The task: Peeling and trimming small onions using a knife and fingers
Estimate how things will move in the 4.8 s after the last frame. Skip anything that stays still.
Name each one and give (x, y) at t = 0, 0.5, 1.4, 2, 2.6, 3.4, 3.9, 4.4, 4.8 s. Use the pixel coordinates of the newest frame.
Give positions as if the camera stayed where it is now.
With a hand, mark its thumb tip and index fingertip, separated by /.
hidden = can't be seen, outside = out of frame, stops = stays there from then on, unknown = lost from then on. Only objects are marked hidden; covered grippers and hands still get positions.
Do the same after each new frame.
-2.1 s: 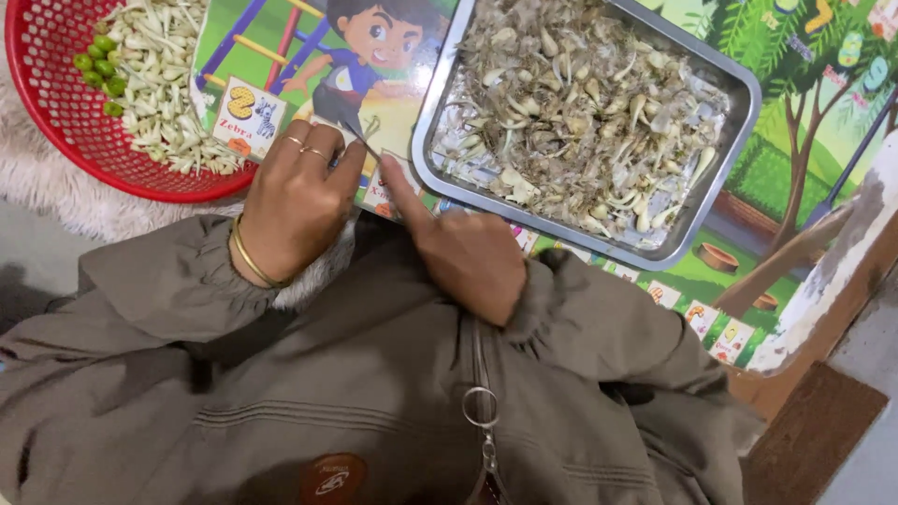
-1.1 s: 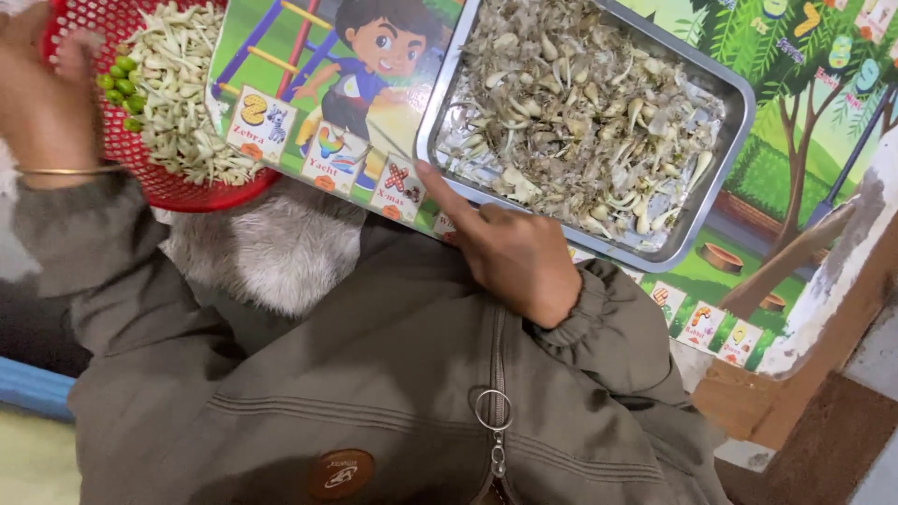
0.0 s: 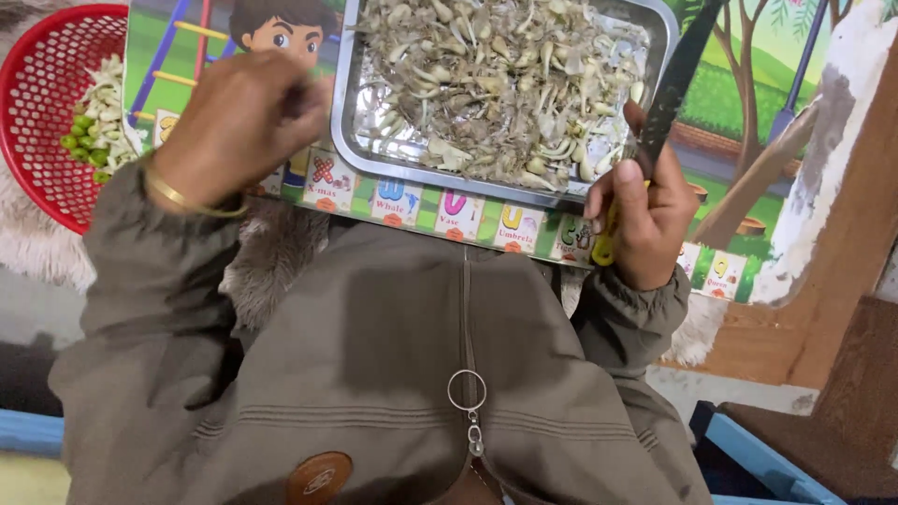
knife with yellow handle: (655, 133) (642, 137) (622, 83) (661, 78) (558, 125) (512, 149) (567, 138) (541, 139) (526, 167)
left hand: (315, 103)/(288, 110) (463, 77)/(469, 66) (523, 80)/(483, 83) (554, 68)/(553, 61) (506, 165)/(529, 124) (496, 147)/(525, 106) (499, 149)/(523, 113) (502, 138)/(523, 122) (498, 150)/(532, 121)
right hand: (623, 163)/(633, 111) (617, 156)/(610, 109) (586, 76)/(578, 61) (649, 83)/(612, 63) (566, 158)/(560, 97) (521, 160)/(549, 86) (568, 147)/(564, 86) (557, 160)/(560, 97) (538, 175)/(583, 84)

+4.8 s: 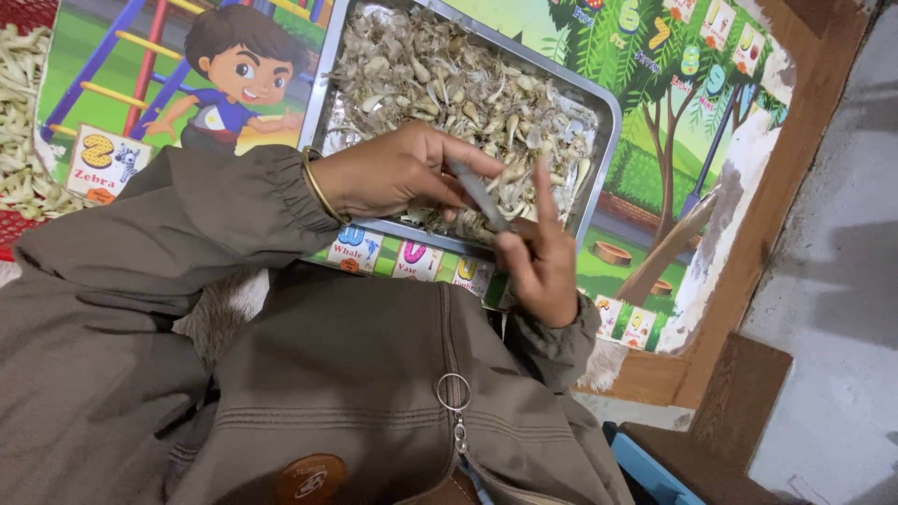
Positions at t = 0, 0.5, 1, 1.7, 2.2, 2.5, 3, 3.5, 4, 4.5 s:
knife with yellow handle: (495, 219) (556, 203) (571, 197) (521, 218) (524, 208) (492, 211) (488, 198) (498, 214) (566, 195) (524, 219)
right hand: (505, 227)/(549, 155) (556, 212)/(556, 160) (573, 219)/(577, 162) (523, 230)/(542, 161) (524, 220)/(534, 164) (501, 227)/(532, 166) (496, 222)/(494, 182) (506, 229)/(535, 175) (569, 206)/(551, 174) (526, 231)/(533, 171)

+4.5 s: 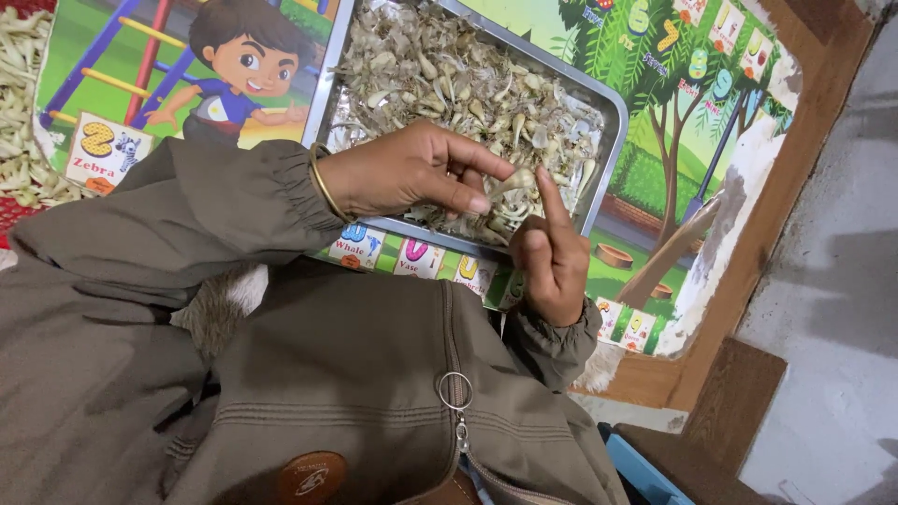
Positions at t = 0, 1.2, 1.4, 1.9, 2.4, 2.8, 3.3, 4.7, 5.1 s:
knife with yellow handle: (532, 219) (503, 204) (528, 190) (528, 190) (542, 190) (544, 202) (530, 203) (529, 215) (525, 215)
right hand: (533, 231)/(543, 171) (504, 223)/(516, 175) (534, 210)/(542, 167) (534, 210)/(544, 166) (543, 205)/(551, 165) (549, 219)/(553, 173) (537, 221)/(538, 168) (533, 227)/(553, 168) (531, 230)/(570, 168)

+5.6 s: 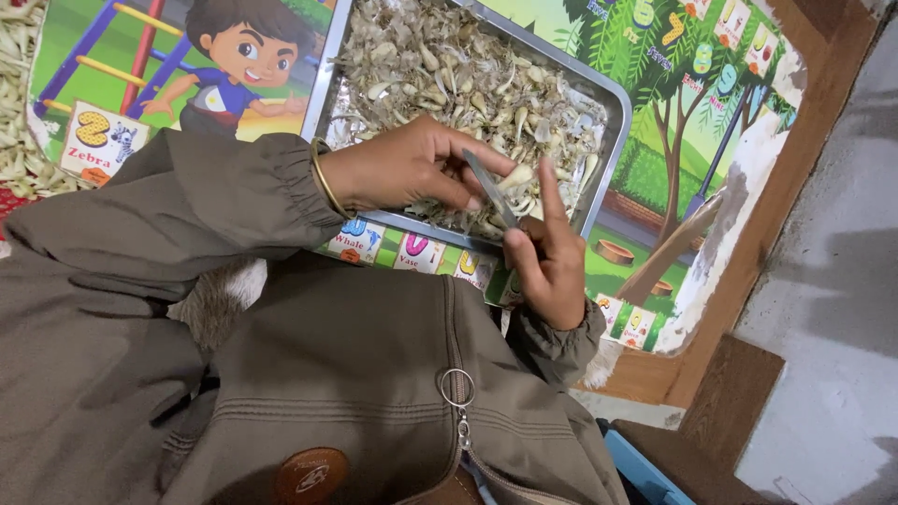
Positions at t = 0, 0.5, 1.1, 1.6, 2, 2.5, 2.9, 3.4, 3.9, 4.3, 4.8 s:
knife with yellow handle: (505, 215) (555, 204) (598, 199) (561, 196) (505, 221) (540, 205) (561, 201) (545, 212) (498, 225) (524, 218) (500, 216)
right hand: (512, 230)/(551, 163) (554, 218)/(559, 166) (602, 210)/(624, 165) (562, 214)/(563, 166) (509, 238)/(556, 166) (545, 225)/(542, 175) (580, 210)/(548, 164) (545, 223)/(590, 161) (507, 236)/(566, 154) (526, 226)/(557, 159) (508, 230)/(553, 160)

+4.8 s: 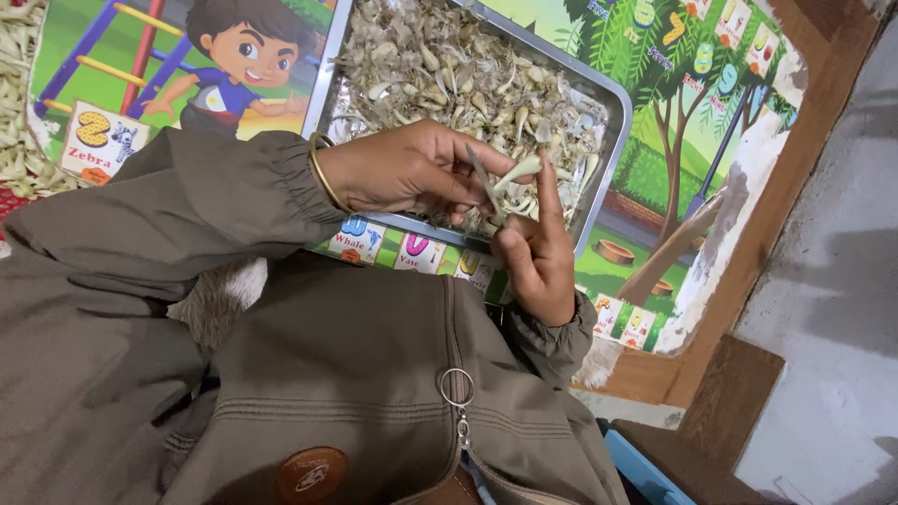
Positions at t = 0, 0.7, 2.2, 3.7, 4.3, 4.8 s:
knife with yellow handle: (500, 215) (510, 200) (571, 190) (544, 202) (552, 199) (590, 188)
small onion with pale stem: (522, 168) (519, 150) (514, 150) (520, 164) (518, 172) (519, 174)
left hand: (474, 196)/(513, 171) (488, 194)/(525, 142) (482, 182)/(520, 142) (481, 188)/(516, 166) (476, 193)/(513, 176) (477, 194)/(510, 175)
right hand: (508, 229)/(553, 158) (516, 222)/(517, 170) (570, 200)/(542, 185) (548, 215)/(579, 152) (551, 214)/(570, 163) (595, 200)/(616, 152)

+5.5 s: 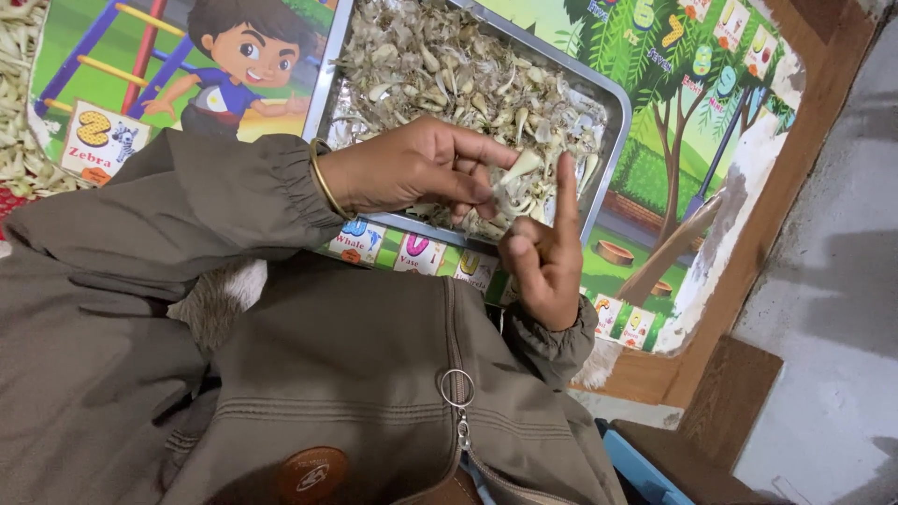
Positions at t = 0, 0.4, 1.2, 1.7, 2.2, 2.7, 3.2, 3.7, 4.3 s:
knife with yellow handle: (509, 224) (512, 226) (595, 201) (524, 219) (509, 200) (534, 201) (537, 202) (518, 216) (544, 209)
small onion with pale stem: (522, 166) (525, 160) (525, 166) (529, 159) (518, 150) (519, 147) (507, 145) (515, 168) (514, 188)
left hand: (479, 192)/(516, 164) (481, 185)/(517, 155) (481, 191)/(519, 160) (487, 189)/(528, 150) (487, 190)/(527, 147) (487, 183)/(533, 128) (488, 154)/(528, 138) (485, 188)/(526, 160) (477, 192)/(524, 177)
right hand: (517, 237)/(573, 164) (515, 242)/(532, 182) (600, 204)/(592, 161) (530, 229)/(560, 165) (513, 220)/(519, 173) (540, 223)/(545, 166) (542, 221)/(550, 161) (522, 227)/(537, 164) (546, 228)/(542, 173)

